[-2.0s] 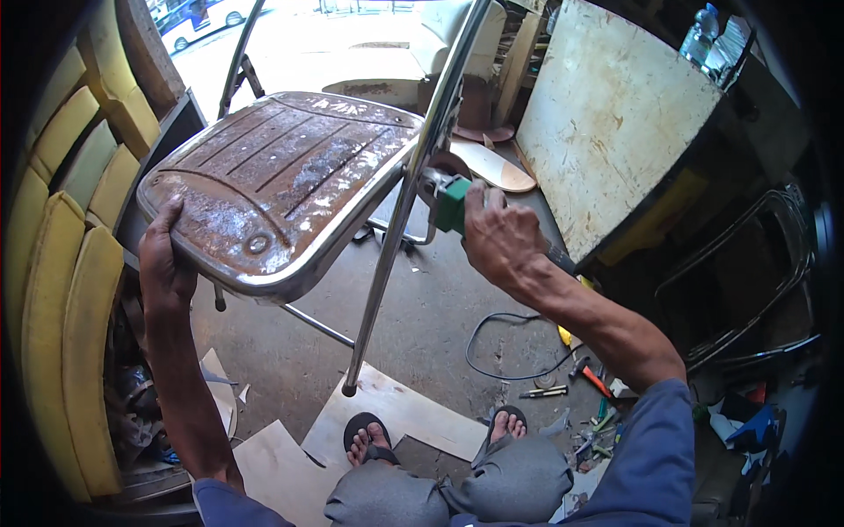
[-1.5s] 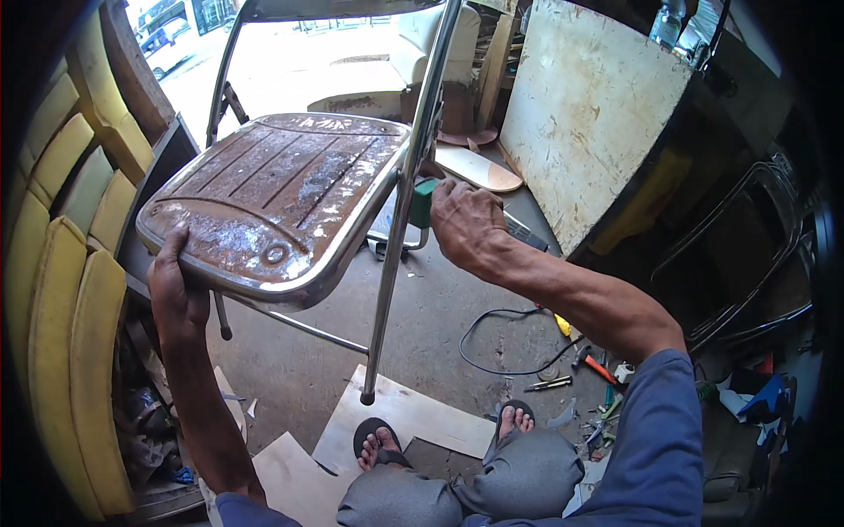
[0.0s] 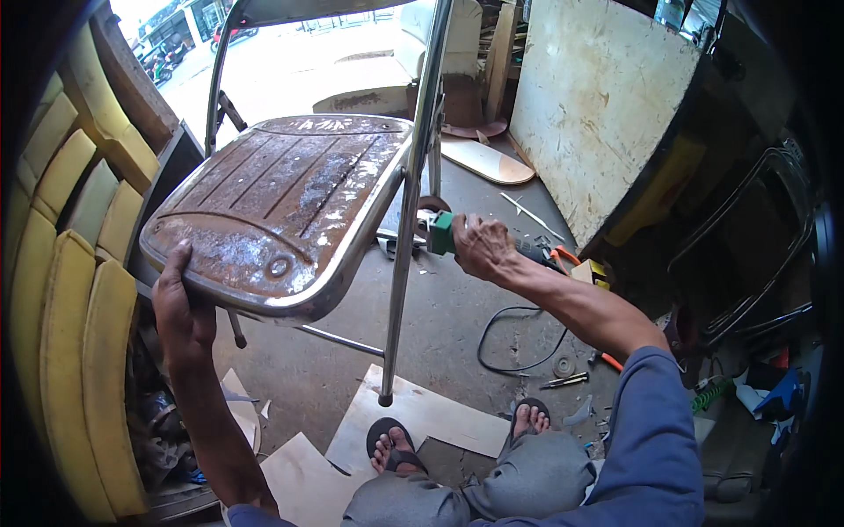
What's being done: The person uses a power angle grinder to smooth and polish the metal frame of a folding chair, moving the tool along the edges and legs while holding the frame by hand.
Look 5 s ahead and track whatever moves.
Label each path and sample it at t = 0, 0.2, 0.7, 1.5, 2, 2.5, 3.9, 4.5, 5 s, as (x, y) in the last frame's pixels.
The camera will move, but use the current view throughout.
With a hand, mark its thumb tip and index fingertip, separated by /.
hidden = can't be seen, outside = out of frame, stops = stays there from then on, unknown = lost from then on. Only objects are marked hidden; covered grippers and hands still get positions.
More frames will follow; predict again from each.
rusty metal folding chair: (290, 204) (283, 211) (278, 215) (283, 213) (283, 208) (283, 210) (270, 229) (286, 191) (325, 167)
green angle grinder: (446, 233) (443, 222) (455, 227) (475, 223) (476, 229) (472, 234) (444, 323) (443, 314) (418, 260)
left hand: (179, 247)/(188, 236) (172, 251)/(185, 242) (168, 254)/(182, 245) (169, 251)/(185, 242) (173, 250)/(187, 242) (171, 254)/(185, 247) (168, 267)/(184, 262) (169, 215)/(191, 208) (204, 170)/(218, 165)
right hand: (462, 242)/(462, 212) (459, 240)/(465, 207) (466, 244)/(471, 212) (480, 241)/(488, 208) (483, 244)/(487, 211) (474, 251)/(483, 218) (436, 339)/(460, 325) (434, 330)/(456, 319) (419, 279)/(435, 260)

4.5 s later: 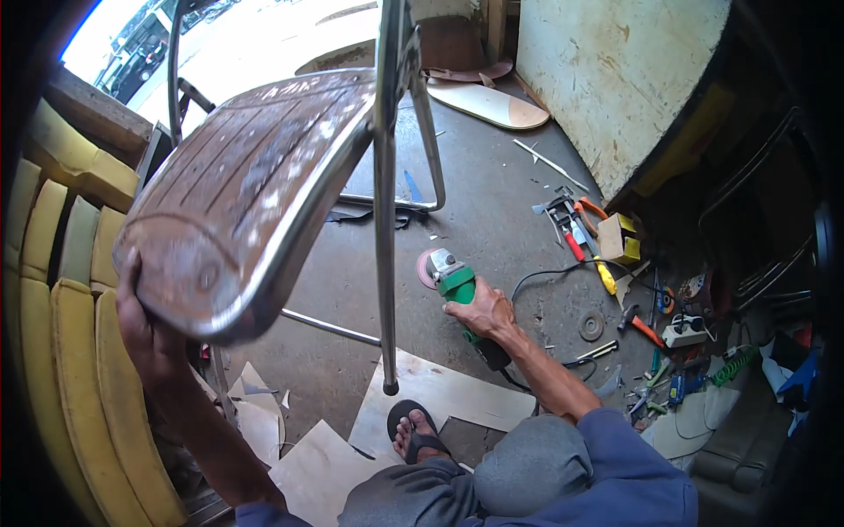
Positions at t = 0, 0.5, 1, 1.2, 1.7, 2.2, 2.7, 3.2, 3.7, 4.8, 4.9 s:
rusty metal folding chair: (257, 184) (282, 157) (291, 150) (280, 134) (294, 98) (308, 76) (287, 93) (253, 92) (271, 65) (300, 49) (287, 57)
green angle grinder: (459, 287) (427, 227) (424, 198) (427, 195) (434, 202) (424, 191) (372, 200) (328, 210) hidden (555, 282) (560, 287)
left hand: (138, 251)/(161, 233) (141, 213)/(161, 195) (141, 217)/(157, 169) (166, 199)/(183, 161) (191, 153)/(211, 126) (189, 147)/(208, 123) (144, 160)/(163, 126) (143, 121)/(166, 92) (163, 97)/(191, 73) (180, 64)/(178, 54) (175, 79)/(173, 67)
right hand: (448, 308)/(474, 290) (429, 248)/(446, 224) (432, 215)/(444, 187) (434, 214)/(446, 185) (441, 220)/(451, 194) (432, 209)/(443, 183) (373, 218)/(388, 193) (341, 223)/(342, 194) (344, 220)/(332, 192) (548, 300)/(567, 277) (553, 305)/(575, 284)

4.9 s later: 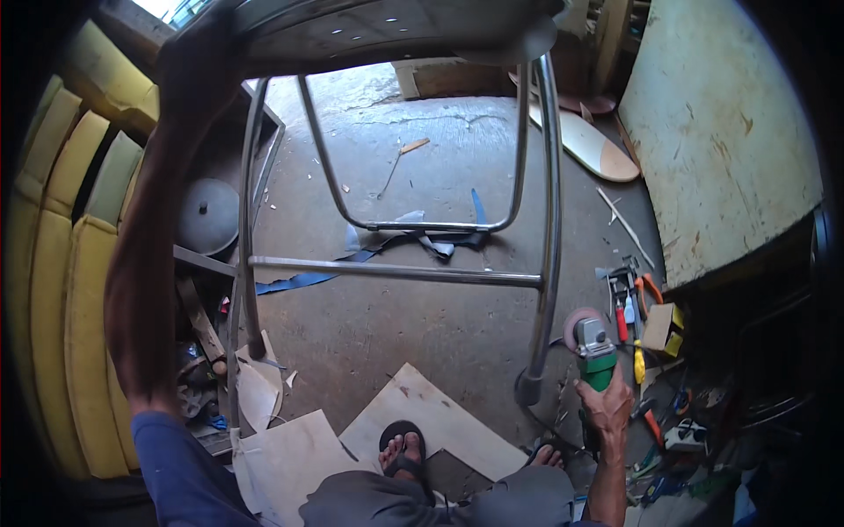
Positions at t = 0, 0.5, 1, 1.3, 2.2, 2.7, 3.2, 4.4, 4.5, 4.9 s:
rusty metal folding chair: (396, 33) (476, 190) (639, 216) (591, 198) (599, 175) (432, 410) (411, 406) (410, 401) (408, 398) (403, 394)
green angle grinder: (597, 366) (467, 313) hidden hidden hidden (405, 296) (374, 319) (348, 314) (352, 314) (364, 312)
left hand: (251, 26)/(251, 10) (339, 253)/(329, 207) (397, 300)/(400, 266) (353, 308)/(356, 278) (345, 312)/(349, 282) (337, 287)/(343, 256) (322, 272)/(324, 241) (288, 241)/(287, 212) (285, 240)/(286, 211) (282, 219)/(284, 191)
right hand: (584, 383)/(612, 368) (461, 337)/(483, 312) (396, 291)/(415, 262) (398, 293)/(419, 262) (378, 277)/(382, 256) (392, 307)/(411, 282) (376, 332)/(385, 298) (358, 337)/(373, 306) (362, 338)/(375, 306) (374, 337)/(385, 307)

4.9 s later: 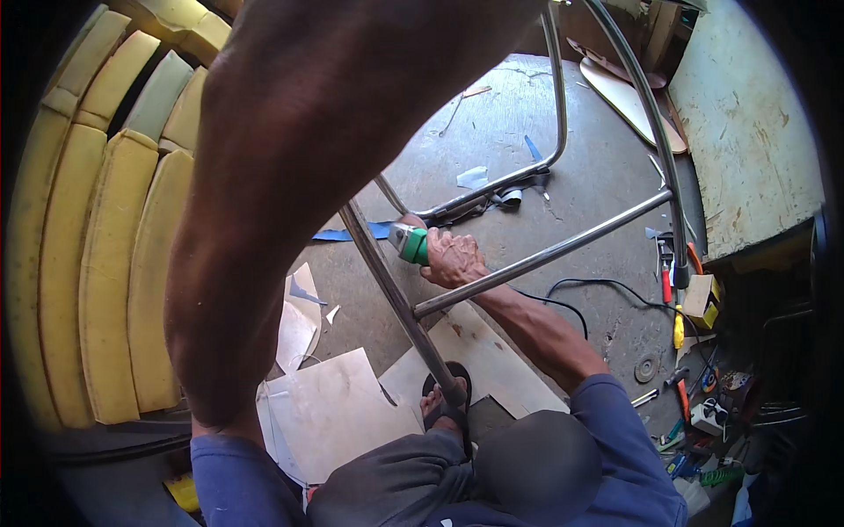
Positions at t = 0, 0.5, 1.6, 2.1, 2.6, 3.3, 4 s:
rusty metal folding chair: (543, 257) (531, 254) (528, 248) (509, 237) (509, 229) (511, 226) (534, 222)
green angle grinder: (417, 246) (427, 241) (451, 237) (452, 236) (447, 238) (428, 238) (370, 198)
left hand: (441, 56)/(445, 34) (426, 33)/(426, 13) outside outside outside outside outside
right hand: (426, 272)/(439, 243) (435, 265)/(448, 239) (459, 259)/(471, 229) (458, 262)/(472, 226) (453, 263)/(467, 230) (431, 259)/(447, 234) (386, 218)/(393, 201)

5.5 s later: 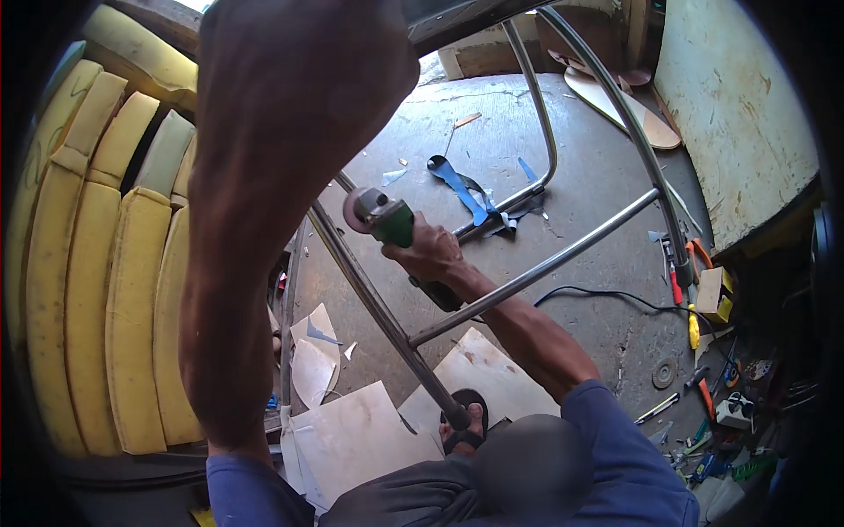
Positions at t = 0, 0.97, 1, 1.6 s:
rusty metal folding chair: (541, 270) (487, 29) (493, 27) (478, 25)
green angle grinder: (396, 228) (407, 199) (403, 193) (395, 207)
left hand: (370, 18)/(380, 22) (359, 46)/(392, 2) (363, 50)/(396, 5) (387, 40)/(389, 15)
right hand: (388, 249)/(412, 226) (380, 187)/(388, 196) (378, 181)/(386, 192) (365, 192)/(372, 197)

